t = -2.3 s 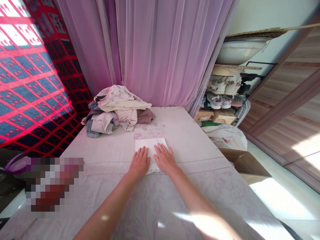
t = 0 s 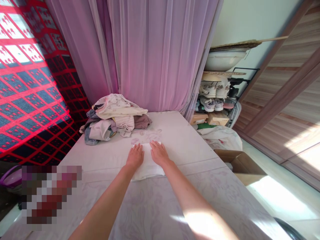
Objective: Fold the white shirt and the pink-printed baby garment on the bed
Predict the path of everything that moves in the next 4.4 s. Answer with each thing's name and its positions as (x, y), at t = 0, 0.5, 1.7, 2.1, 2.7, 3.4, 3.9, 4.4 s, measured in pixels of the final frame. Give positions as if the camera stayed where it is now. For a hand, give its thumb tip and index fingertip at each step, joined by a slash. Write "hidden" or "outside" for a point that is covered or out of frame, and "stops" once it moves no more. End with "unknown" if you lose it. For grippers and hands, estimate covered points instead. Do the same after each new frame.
left hand: (142, 152)/(142, 146) (146, 154)/(141, 146) (134, 165)/(135, 157) (126, 183)/(130, 178) (126, 189)/(132, 183) (127, 193)/(133, 186) (128, 186)/(131, 181) (130, 185)/(135, 178)
right hand: (152, 150)/(150, 143) (150, 150)/(151, 144) (168, 160)/(164, 155) (180, 177)/(174, 173) (181, 185)/(176, 182) (174, 168)/(174, 164) (172, 169)/(171, 165) (173, 177)/(167, 168)

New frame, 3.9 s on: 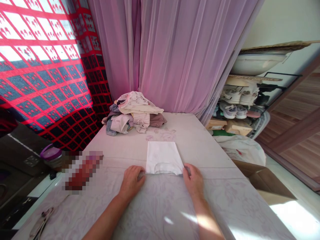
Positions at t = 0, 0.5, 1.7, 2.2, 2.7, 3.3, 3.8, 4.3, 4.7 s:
folded white shirt: (163, 157) (163, 157) (163, 157) (154, 160) (154, 163) (159, 163) (159, 163) (158, 154) (158, 133)
left hand: (142, 177)/(144, 173) (144, 176)/(149, 170) (145, 170)/(147, 170) (134, 157)/(136, 154) (140, 158)/(137, 162) (141, 152)/(141, 152) (151, 147)/(160, 141) (152, 136)/(155, 136) (145, 145)/(147, 143)
right hand: (185, 169)/(184, 165) (185, 177)/(180, 168) (182, 170)/(178, 166) (162, 182)/(160, 181) (167, 152)/(167, 151) (171, 158)/(172, 159) (171, 155)/(167, 154) (171, 143)/(166, 141) (173, 147)/(163, 145)

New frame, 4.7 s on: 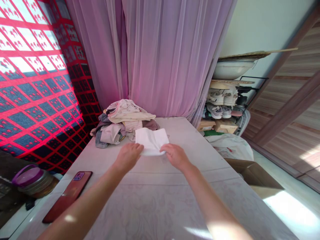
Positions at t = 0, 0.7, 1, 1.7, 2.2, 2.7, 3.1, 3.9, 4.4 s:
folded white shirt: (152, 141) (152, 169) (151, 169) (152, 169) (151, 169) (153, 168) (151, 169) (152, 169) (151, 166)
left hand: (139, 155)/(141, 153) (139, 155)/(135, 154) (138, 153)/(136, 154) (137, 154)/(138, 151) (137, 155)/(137, 154) (137, 152)/(135, 148) (140, 155)/(141, 149) (147, 162)/(145, 153) (148, 177)/(146, 164)
right hand: (169, 154)/(159, 153) (165, 152)/(165, 154) (160, 157)/(159, 157) (167, 154)/(165, 155) (165, 154)/(163, 155) (165, 151)/(165, 153) (161, 153)/(160, 147) (156, 159)/(157, 150) (154, 172)/(153, 163)

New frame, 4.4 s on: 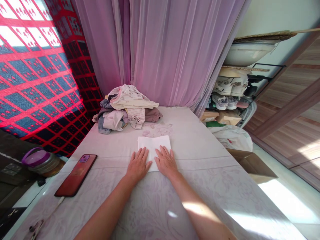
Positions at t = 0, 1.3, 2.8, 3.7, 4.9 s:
folded white shirt: (153, 152) (156, 153) (151, 157) (153, 153) (156, 158)
left hand: (150, 162)/(149, 151) (140, 172)/(143, 169) (144, 146)/(145, 142) (151, 158)/(150, 149) (118, 146)/(124, 142)
right hand: (156, 157)/(155, 149) (174, 167)/(171, 164) (159, 145)/(157, 138) (155, 156)/(155, 148) (150, 143)/(150, 140)

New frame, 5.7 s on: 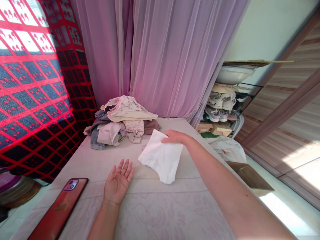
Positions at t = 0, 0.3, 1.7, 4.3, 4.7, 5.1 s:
folded white shirt: (162, 156) (169, 141) (179, 130) (179, 135) (182, 134) (182, 134)
right hand: (162, 143)/(161, 142) (167, 131)/(168, 130) (177, 133)/(181, 133) (185, 128)/(185, 125) (171, 129)/(173, 128) (173, 130)/(172, 129)

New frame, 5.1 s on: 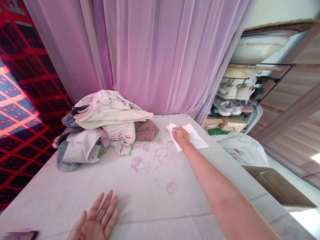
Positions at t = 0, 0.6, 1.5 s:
right hand: (174, 132)/(173, 130) (171, 133)/(170, 130) (174, 146)/(176, 139)

